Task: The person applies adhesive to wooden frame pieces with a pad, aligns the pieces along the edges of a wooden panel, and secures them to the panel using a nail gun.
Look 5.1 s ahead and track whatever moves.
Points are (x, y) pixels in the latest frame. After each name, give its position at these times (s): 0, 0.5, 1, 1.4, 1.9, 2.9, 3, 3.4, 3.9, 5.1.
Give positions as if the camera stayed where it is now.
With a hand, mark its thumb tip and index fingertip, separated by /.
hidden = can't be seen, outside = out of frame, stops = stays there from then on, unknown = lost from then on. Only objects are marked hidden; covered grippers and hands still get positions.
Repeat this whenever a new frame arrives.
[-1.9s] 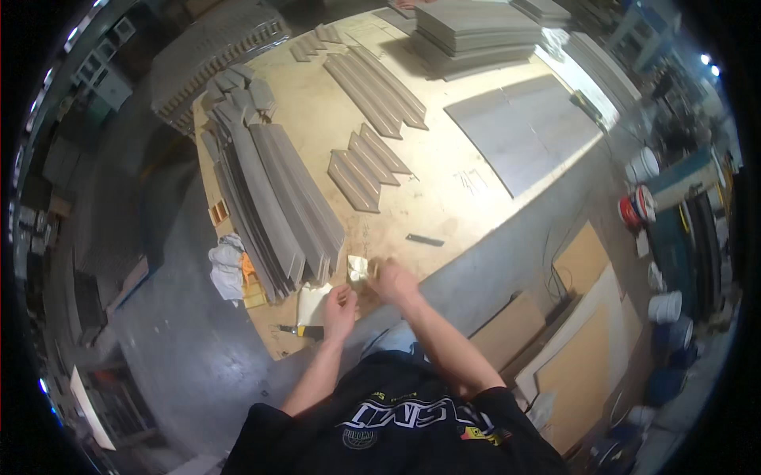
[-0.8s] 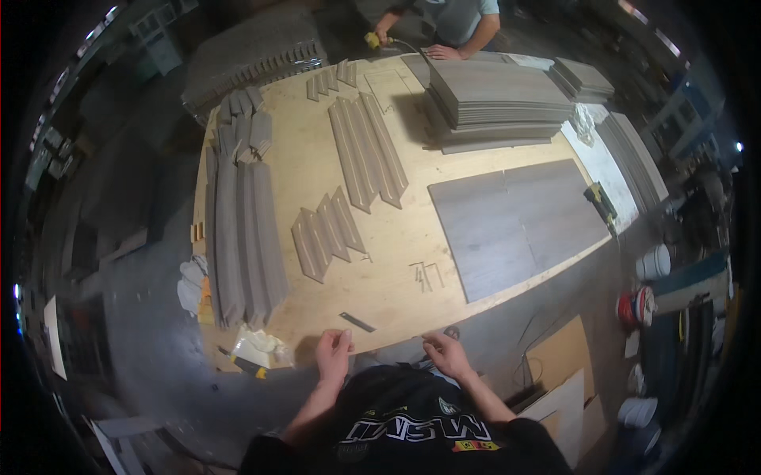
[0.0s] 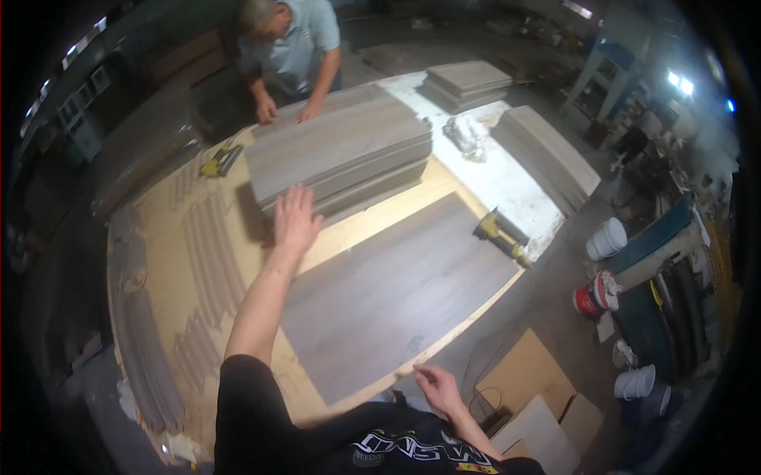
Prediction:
grey wooden panel: (337, 142) (346, 153) (402, 288) (405, 323) (400, 316) (411, 312) (411, 312) (399, 319) stops
long mitred frame strip: (218, 259) (218, 259) (218, 259) (218, 259) (218, 259) (218, 259) (218, 259) (218, 259) (218, 259) (339, 283)
left hand: (320, 217)/(306, 189) (328, 206)/(329, 191) (367, 352)/(367, 331) (334, 374)/(310, 370) (328, 371)/(305, 356) (324, 366)/(305, 354) (322, 369)/(304, 357) (343, 362)/(328, 350) (251, 319)/(231, 315) (312, 415)/(298, 387)
right hand: (417, 376)/(416, 368) (438, 323)/(435, 318) (515, 229)/(510, 227) (467, 282)/(467, 265) (423, 298)/(423, 278) (450, 299)/(456, 278) (464, 293)/(474, 275) (482, 287)/(490, 270) (434, 326)/(437, 305) (318, 302)/(308, 283)

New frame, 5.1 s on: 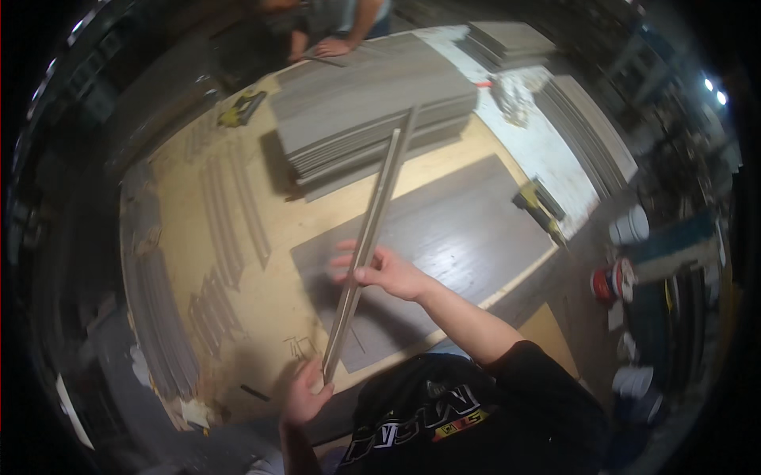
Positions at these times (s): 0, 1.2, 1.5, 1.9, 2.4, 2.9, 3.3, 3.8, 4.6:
long mitred frame strip: (371, 243) (439, 229) (442, 228) (441, 228) (433, 235) (417, 243) (407, 246) (403, 256) (403, 256)
short mitred frame strip: (228, 299) (228, 299) (228, 299) (228, 299) (228, 299) (228, 299) (228, 299) (228, 299) (411, 315)
left hand: (334, 387)/(321, 356) (402, 275)/(401, 248) (400, 273)/(400, 245) (396, 266)/(396, 244) (384, 270)/(377, 249) (328, 283)/(322, 281) (328, 288)/(323, 286) (254, 313)/(236, 321) (384, 340)/(397, 336)
right hand: (352, 271)/(339, 246) (484, 205)/(486, 198) (485, 206)/(487, 199) (485, 206)/(489, 199) (492, 205)/(492, 196) (493, 199)/(493, 194) (493, 204)/(495, 198) (503, 247)/(505, 235) (423, 328)/(404, 312)

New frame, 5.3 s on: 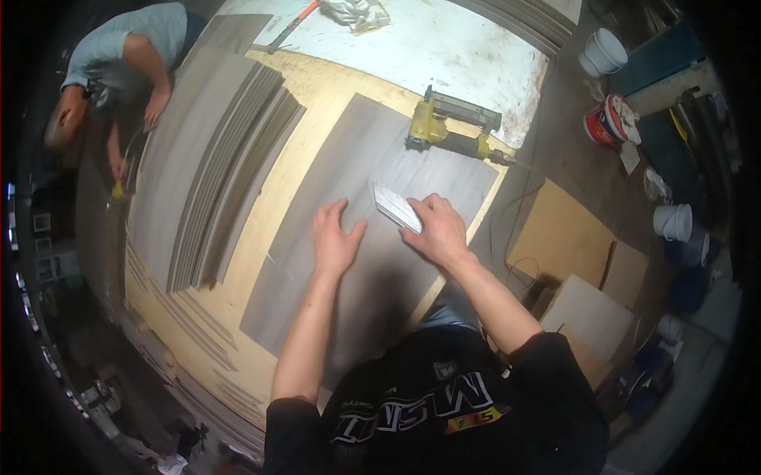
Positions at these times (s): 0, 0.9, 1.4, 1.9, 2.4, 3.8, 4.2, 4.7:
long mitred frame strip: (204, 318) (204, 318) (204, 318) (204, 318) (204, 318) (346, 291) (400, 317) (406, 303)
short mitred frame strip: (397, 208) (387, 201) (385, 199) (381, 199) (410, 216) stops
left hand: (360, 225)/(343, 204) (374, 226)/(359, 203) (374, 221)/(359, 200) (373, 221)/(358, 200) (293, 279)/(279, 272) (354, 402)/(340, 380) (376, 343)/(375, 326) (381, 356)/(366, 338)
right hand: (408, 231)/(412, 204) (384, 215)/(386, 189) (387, 214)/(388, 187) (383, 209)/(385, 185) (432, 193)/(435, 172) (328, 364)/(317, 324) (398, 304)/(402, 307) (433, 261)/(446, 273)

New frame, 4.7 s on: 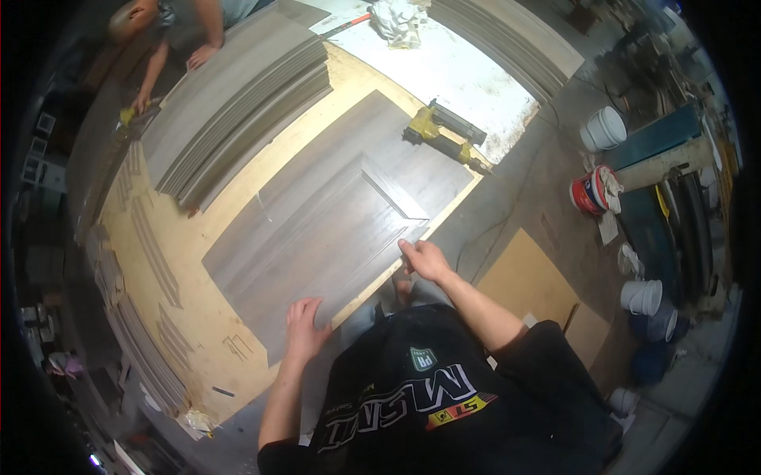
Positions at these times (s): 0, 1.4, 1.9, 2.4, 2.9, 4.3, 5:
long mitred frame strip: (366, 275) (361, 281) (336, 293) stops
short mitred frame strip: (176, 329) (176, 329) (176, 329) (176, 329) (186, 318) (246, 317) (247, 309)
left hand: (329, 324)/(320, 299) (331, 316)/(323, 293) (312, 313)/(296, 295) (203, 332)/(198, 340) (203, 324)/(207, 320) (276, 332)/(260, 333) (274, 319)/(262, 322)
right hand: (401, 241)/(410, 261) (400, 234)/(415, 248) (417, 242)/(428, 256) (341, 308)/(349, 307) (282, 333)/(288, 327) (260, 284)/(244, 268) (262, 277)/(247, 263)

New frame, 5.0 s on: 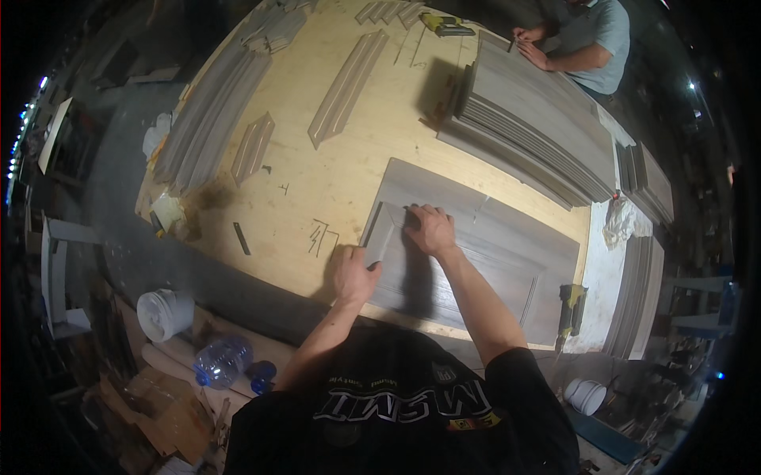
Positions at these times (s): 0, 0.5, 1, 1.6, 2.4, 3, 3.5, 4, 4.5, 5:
long mitred frame strip: (470, 242) (465, 245) (486, 236) stops
long mitred frame strip: (442, 308) (442, 308) (450, 314) (451, 316) (491, 335) (485, 332) (470, 337) stops
short mitred frame strip: (535, 302) (535, 302) (535, 302) (535, 302) (533, 301) (528, 299) (519, 313) stops
short mitred frame strip: (379, 236) (379, 237) (375, 250) stops
yellow nail gun: (571, 310) (571, 310) (571, 310) (571, 310) (571, 310) (571, 310) (564, 310) (493, 390) (475, 369) (472, 371)
left hand: (378, 265)/(363, 252) (378, 268)/(363, 256) (361, 305)/(362, 273) (349, 295)/(352, 275) (493, 331)/(518, 322) (495, 328)/(513, 320) (481, 339)/(501, 333) (486, 337)/(505, 331) stops
right hand: (409, 232)/(412, 209) (408, 234)/(410, 212) (409, 294)/(413, 268) (397, 311)/(401, 291) (510, 343)/(516, 335) (513, 339)/(517, 333) (564, 303)/(578, 292) (489, 391)/(502, 383) (463, 367)/(484, 362) (463, 372)/(481, 360)

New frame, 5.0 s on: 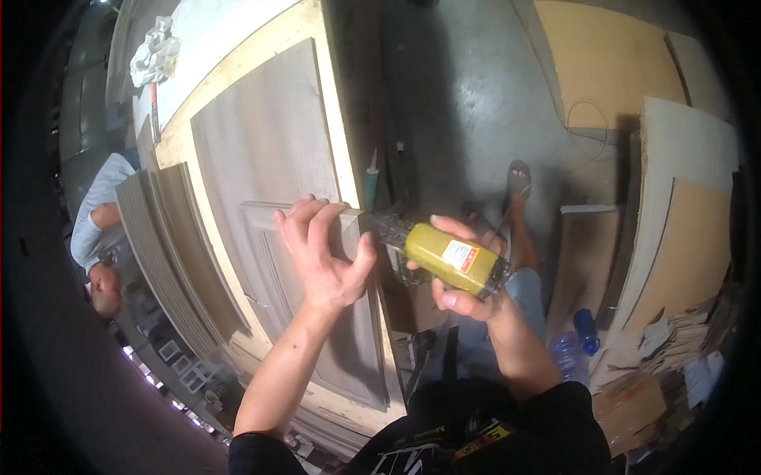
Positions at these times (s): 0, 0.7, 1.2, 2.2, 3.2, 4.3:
grey wooden panel: (303, 303) (338, 339) (342, 345) (340, 354) (332, 346) (370, 273)
long mitred frame strip: (253, 279) (361, 375) (369, 378) (357, 384) (358, 390) (397, 230)
long mitred frame strip: (363, 321) (281, 314) (279, 312) (287, 309) (284, 330) (323, 325)
short mitred frame strip: (291, 215) (258, 384) (252, 364) (254, 337) (263, 395) (257, 208)
short mitred frame strip: (341, 389) (405, 281) (424, 305) (437, 343) (420, 295) (449, 360)
yellow nail gun: (449, 258) (513, 210) (472, 204) (428, 260) (245, 87) (237, 86)
left hand: (367, 241)/(339, 206) (429, 322)/(401, 293) (356, 267)/(317, 262) (386, 288)/(345, 282) (389, 269)/(354, 264) (363, 373)/(362, 362)
right hand: (444, 301)/(431, 222) (514, 258)/(493, 174) (498, 247)/(443, 189) (453, 292)/(404, 243) (255, 109)/(206, 116) (455, 370)/(459, 353)

